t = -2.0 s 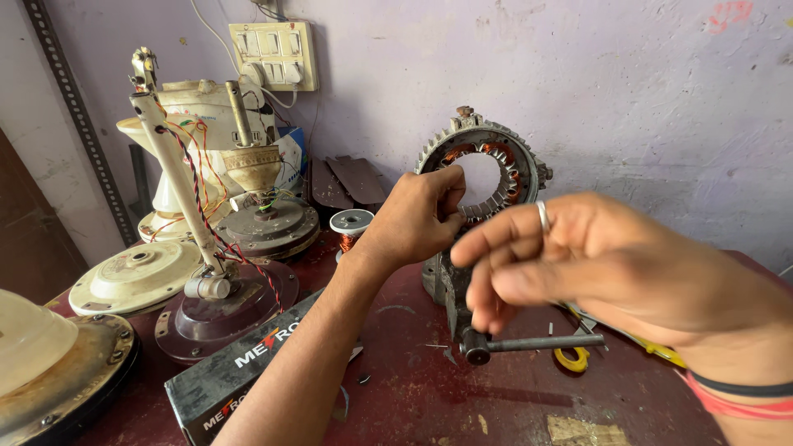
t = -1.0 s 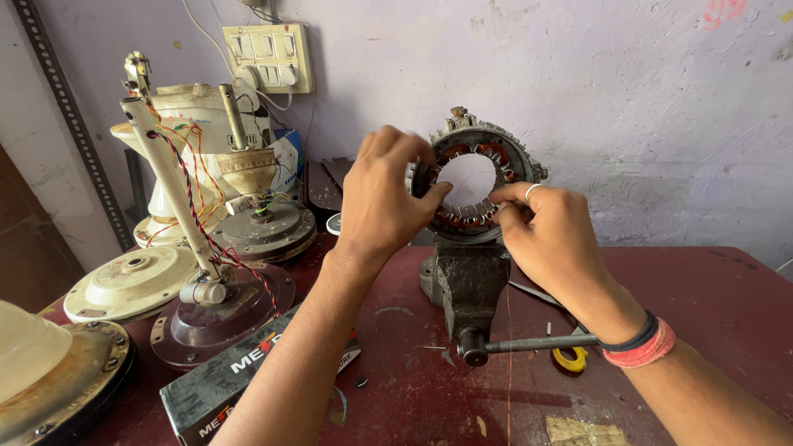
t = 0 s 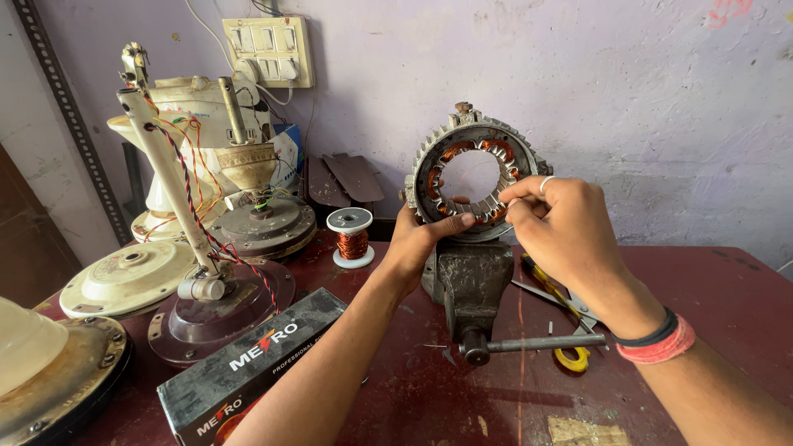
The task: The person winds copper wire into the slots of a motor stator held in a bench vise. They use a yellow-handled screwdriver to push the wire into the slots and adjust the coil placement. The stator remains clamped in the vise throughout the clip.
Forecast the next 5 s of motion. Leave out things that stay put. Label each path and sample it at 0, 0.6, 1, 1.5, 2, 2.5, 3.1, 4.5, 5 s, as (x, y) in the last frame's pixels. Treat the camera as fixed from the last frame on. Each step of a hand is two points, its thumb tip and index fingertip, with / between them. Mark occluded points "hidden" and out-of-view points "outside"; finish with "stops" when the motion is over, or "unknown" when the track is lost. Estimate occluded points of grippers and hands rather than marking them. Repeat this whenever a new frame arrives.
loose strand of copper wire: (522, 325) hidden hidden hidden hidden hidden (459, 324) (498, 363) (502, 317)
left hand: (470, 220)/(453, 195) (471, 224)/(450, 197) (471, 226)/(460, 204) (466, 226)/(459, 210) (468, 225)/(462, 210) (468, 229)/(458, 204) (468, 228)/(457, 204) (475, 226)/(453, 197) (473, 230)/(468, 208)
right hand: (517, 206)/(504, 197) (583, 371)/(572, 384) outside/(446, 445) (497, 244)/(473, 222) (490, 248)/(487, 236) (419, 406)/(414, 401) (489, 228)/(505, 238) (466, 276)/(472, 278) (479, 207)/(478, 206)

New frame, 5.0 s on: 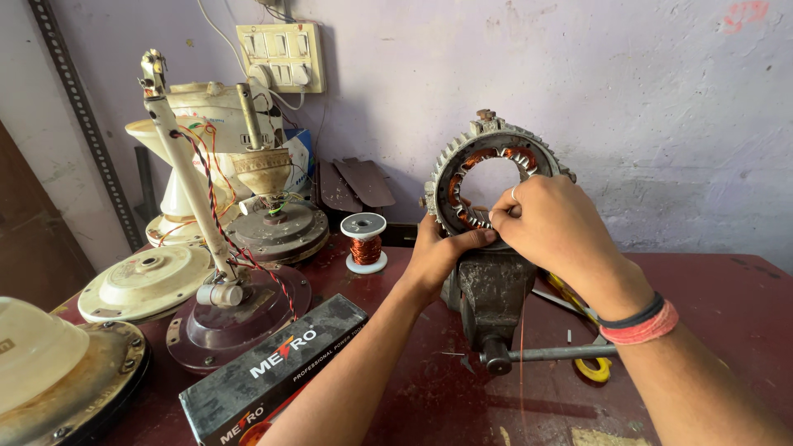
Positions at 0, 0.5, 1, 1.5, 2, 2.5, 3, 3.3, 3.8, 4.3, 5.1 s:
loose strand of copper wire: (522, 325) (518, 320) (528, 320) (537, 313) hidden hidden hidden (459, 300) (448, 299) (460, 302) (460, 301)
left hand: (491, 235)/(485, 213) (480, 235)/(471, 207) (478, 221)/(468, 210) (481, 224)/(472, 208) (481, 224)/(471, 208) (484, 229)/(473, 209) (482, 229)/(472, 210) (483, 229)/(473, 210) (480, 221)/(468, 198) stops
right hand: (497, 212)/(495, 212) (489, 210)/(489, 213) (498, 211)/(499, 206) (507, 214)/(499, 207) (511, 213)/(500, 189) (544, 209)/(543, 165) (500, 227)/(509, 186) (500, 229)/(509, 191) (498, 218)/(497, 201) (498, 220)/(502, 198) (572, 304)/(582, 302)

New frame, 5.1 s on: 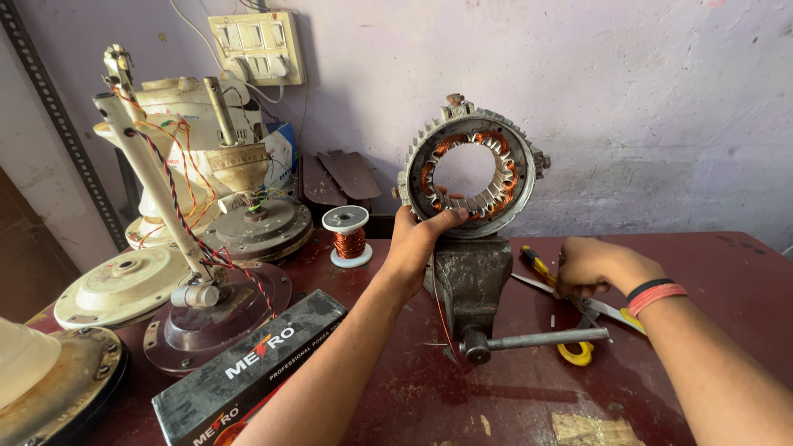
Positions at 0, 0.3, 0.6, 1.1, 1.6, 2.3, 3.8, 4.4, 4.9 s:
yellow-handled screwdriver: (551, 280) (580, 209) (649, 71) (515, 119) (505, 126) (563, 161) (546, 267) (515, 269) (526, 262)
left hand: (460, 213)/(446, 191) (461, 213)/(446, 190) (458, 213)/(445, 189) (458, 213)/(445, 191) (462, 218)/(450, 197) (468, 221)/(457, 199) (465, 224)/(457, 195) (464, 222)/(457, 203) (463, 225)/(460, 203)
right hand: (559, 292)/(569, 290) (581, 207)/(584, 230) (655, 66)/(665, 62) (493, 152)/(508, 144) (491, 162)/(503, 152) (525, 177)/(533, 165) (519, 237)/(524, 238) (490, 239)/(493, 231) (497, 242)/(507, 240)

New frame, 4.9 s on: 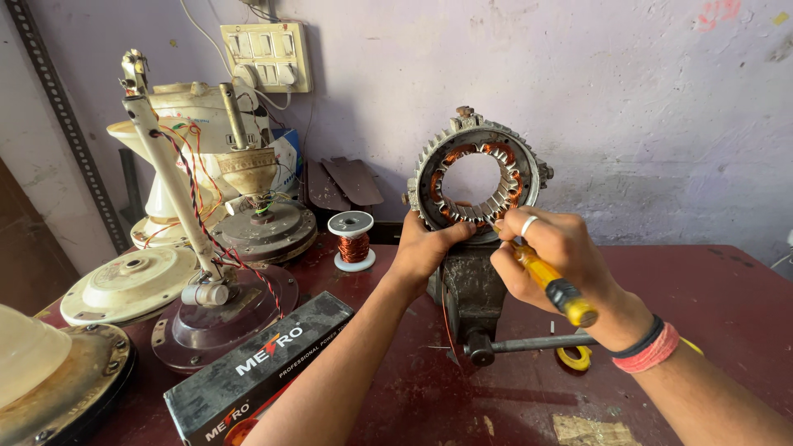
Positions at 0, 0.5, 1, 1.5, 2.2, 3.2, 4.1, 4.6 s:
yellow-handled screwdriver: (533, 264) (550, 228) (584, 157) (583, 164) (626, 182) (552, 288) (552, 288) (570, 242)
left hand: (470, 229)/(467, 208) (469, 227)/(455, 206) (470, 225)/(456, 206) (471, 228)/(460, 207) (468, 227)/(454, 205) (469, 227)/(459, 207) (466, 226)/(448, 206) (467, 225)/(451, 208)
right hand: (504, 245)/(514, 243) (514, 237)/(520, 233) (532, 179)/(538, 176) (532, 183)/(537, 184) (594, 187)/(592, 205) (504, 224)/(499, 212) (561, 256)/(575, 263) (560, 239)/(568, 251)

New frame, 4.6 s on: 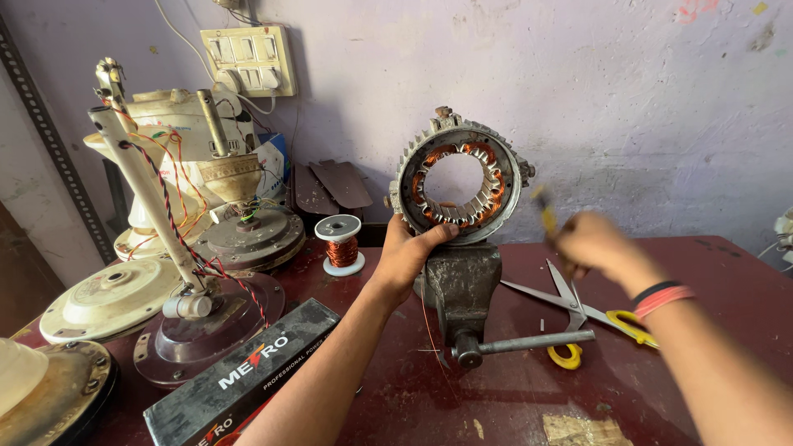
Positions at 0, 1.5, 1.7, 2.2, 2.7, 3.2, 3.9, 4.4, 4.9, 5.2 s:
yellow-handled screwdriver: (556, 242) (541, 174) (544, 176) (552, 173) (544, 183) (511, 243) (509, 269) (520, 261) (566, 186) (615, 142)
right hand: (549, 238)/(557, 251) (504, 181)/(517, 177) (515, 175)/(527, 172) (522, 173)/(537, 168) (505, 187)/(520, 182) (469, 235)/(484, 236) (472, 249)/(485, 252) (484, 247)/(490, 251) (519, 207)/(514, 191) (569, 149)/(577, 135)

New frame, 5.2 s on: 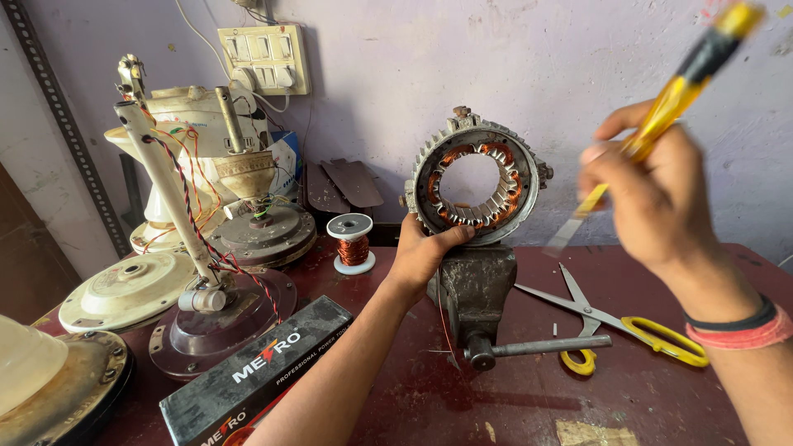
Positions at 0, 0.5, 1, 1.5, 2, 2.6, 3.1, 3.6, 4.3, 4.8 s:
yellow-handled screwdriver: (642, 142) (585, 270) (567, 297) hidden hidden hidden hidden hidden hidden hidden
loose strand of copper wire: (440, 305) (440, 305) (440, 305) (435, 305) (491, 311) (499, 311) stops
right hand: (590, 150)/(599, 136) (561, 266)/(574, 270) (566, 239)/(589, 256) (422, 238)/(456, 254) (474, 206)/(479, 215) (477, 204)/(486, 209) (482, 174)/(480, 171) (460, 206)/(463, 194) (458, 200)/(458, 192) (454, 197)/(452, 192)

